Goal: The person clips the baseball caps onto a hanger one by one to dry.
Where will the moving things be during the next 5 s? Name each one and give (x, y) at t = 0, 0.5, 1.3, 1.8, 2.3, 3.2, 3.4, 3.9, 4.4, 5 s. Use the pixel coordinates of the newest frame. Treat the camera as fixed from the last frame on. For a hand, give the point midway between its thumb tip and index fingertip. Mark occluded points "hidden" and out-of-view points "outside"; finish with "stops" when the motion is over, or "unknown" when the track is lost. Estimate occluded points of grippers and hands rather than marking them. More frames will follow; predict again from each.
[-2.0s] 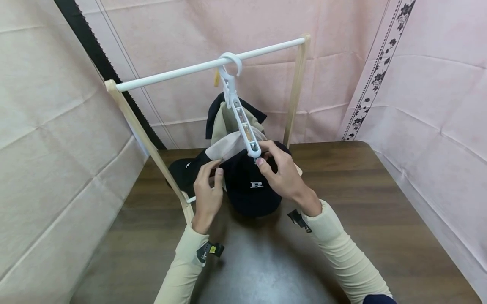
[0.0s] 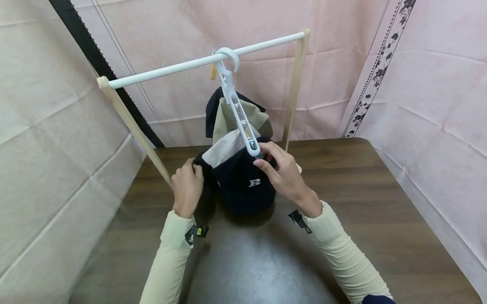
black cap with small white logo: (205, 187) (212, 209) (232, 223) (231, 226) (227, 232) (223, 248) (221, 243) (211, 236) (228, 224) (241, 209)
left hand: (193, 162) (201, 179) (232, 187) (242, 181) (242, 195) (223, 210) (221, 211) (220, 198) (227, 199) (234, 179)
right hand: (252, 155) (257, 152) (264, 148) (265, 148) (265, 153) (267, 150) (263, 153) (253, 157) (250, 159) (248, 160)

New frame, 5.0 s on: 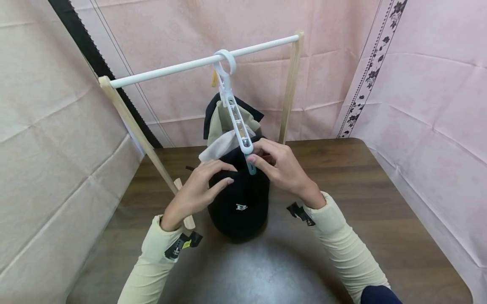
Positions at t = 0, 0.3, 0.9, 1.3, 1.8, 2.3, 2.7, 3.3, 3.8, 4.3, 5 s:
white clip hanger with caps: (231, 103) (230, 104) (229, 103) (229, 103) (230, 103) (230, 103) (227, 104) (223, 104) (221, 103) (222, 100) (227, 98)
black cap with small white logo: (239, 205) (239, 204) (242, 202) (245, 202) (245, 202) (249, 201) (241, 204) (216, 211) (203, 208) (200, 194) (166, 147)
left hand: (232, 177) (234, 173) (232, 168) (232, 164) (231, 164) (239, 161) (222, 161) (181, 149) (171, 146) (162, 136) (174, 130)
right hand: (245, 158) (245, 157) (246, 152) (245, 152) (243, 156) (247, 153) (255, 152) (274, 131) (265, 123) (259, 123) (262, 132)

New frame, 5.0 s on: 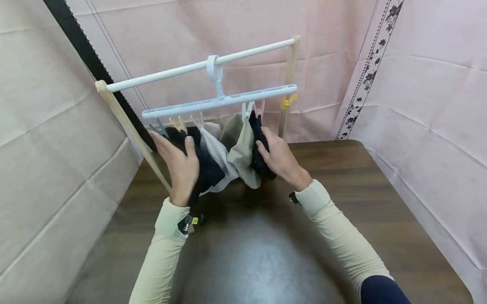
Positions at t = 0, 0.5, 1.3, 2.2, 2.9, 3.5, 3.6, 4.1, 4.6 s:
white clip hanger with caps: (221, 101) (209, 101) (196, 104) (182, 105) stops
black cap with small white logo: (161, 148) (160, 138) (138, 143) stops
black Colorado cap: hidden hidden (255, 154) (255, 154) (253, 155) (258, 160) (260, 161) (260, 177) (259, 179)
left hand: (169, 131) (191, 135) (223, 128) (211, 120) (207, 123) (206, 124) stops
right hand: (255, 134) (244, 138) (225, 151) (229, 166) (266, 160) (271, 166) (273, 169) (273, 203) (275, 188)

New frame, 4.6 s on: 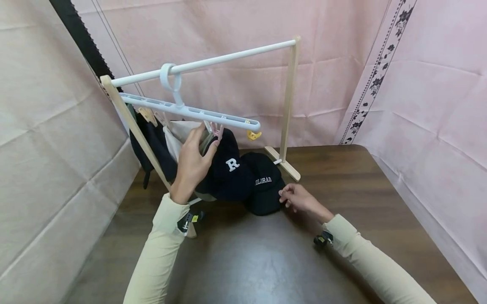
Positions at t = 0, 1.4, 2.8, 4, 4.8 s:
white clip hanger with caps: (185, 111) (191, 115) (215, 113) (228, 104) (229, 102)
black Colorado cap: (263, 184) (269, 187) (274, 191) (277, 206) (278, 206)
left hand: (209, 130) (206, 143) (216, 142) (270, 124) (288, 108)
right hand: (279, 193) (262, 156) (268, 159) stops

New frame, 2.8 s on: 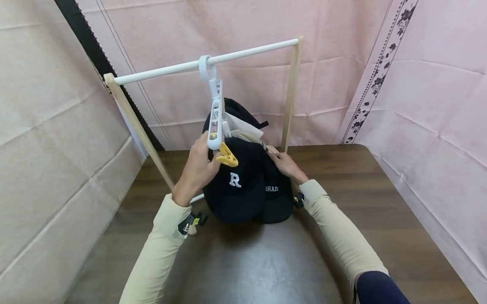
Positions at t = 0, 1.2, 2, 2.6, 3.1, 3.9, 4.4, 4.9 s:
white clip hanger with caps: (216, 111) (229, 103) (231, 100) (228, 104) (226, 107) (218, 112) stops
black Colorado cap: (275, 190) (278, 205) (278, 205) (281, 200) (280, 194) (281, 191) (292, 193) (300, 205)
left hand: (217, 141) (272, 123) (290, 107) (278, 111) (261, 130) (240, 151) (241, 155) (241, 157)
right hand: (269, 158) (269, 157) (272, 158) (271, 159) (273, 160) (264, 155) (270, 163) (280, 168)

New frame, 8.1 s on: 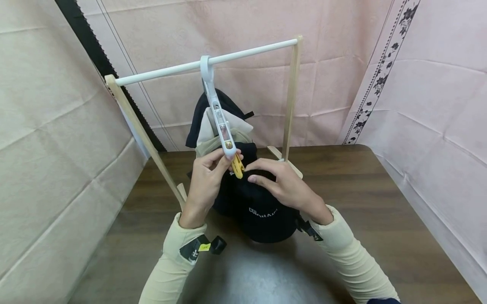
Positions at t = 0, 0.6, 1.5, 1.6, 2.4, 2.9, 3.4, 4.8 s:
white clip hanger with caps: (217, 113) (217, 113) (220, 110) (219, 110) (223, 108) (227, 109) (227, 107) hidden
black cap with small white logo: (203, 108) (203, 108) (203, 108) (203, 108) (175, 134) (171, 140) (183, 167) hidden
black Colorado cap: (265, 207) (260, 205) (259, 194) (259, 194) (280, 182) (289, 177) (285, 160) hidden
left hand: (236, 153) (237, 153) (241, 159) (236, 159) (186, 140) (169, 126) (175, 138) unknown
right hand: (245, 176) (246, 171) (253, 161) (255, 160) (282, 143) (296, 131) (293, 116) unknown

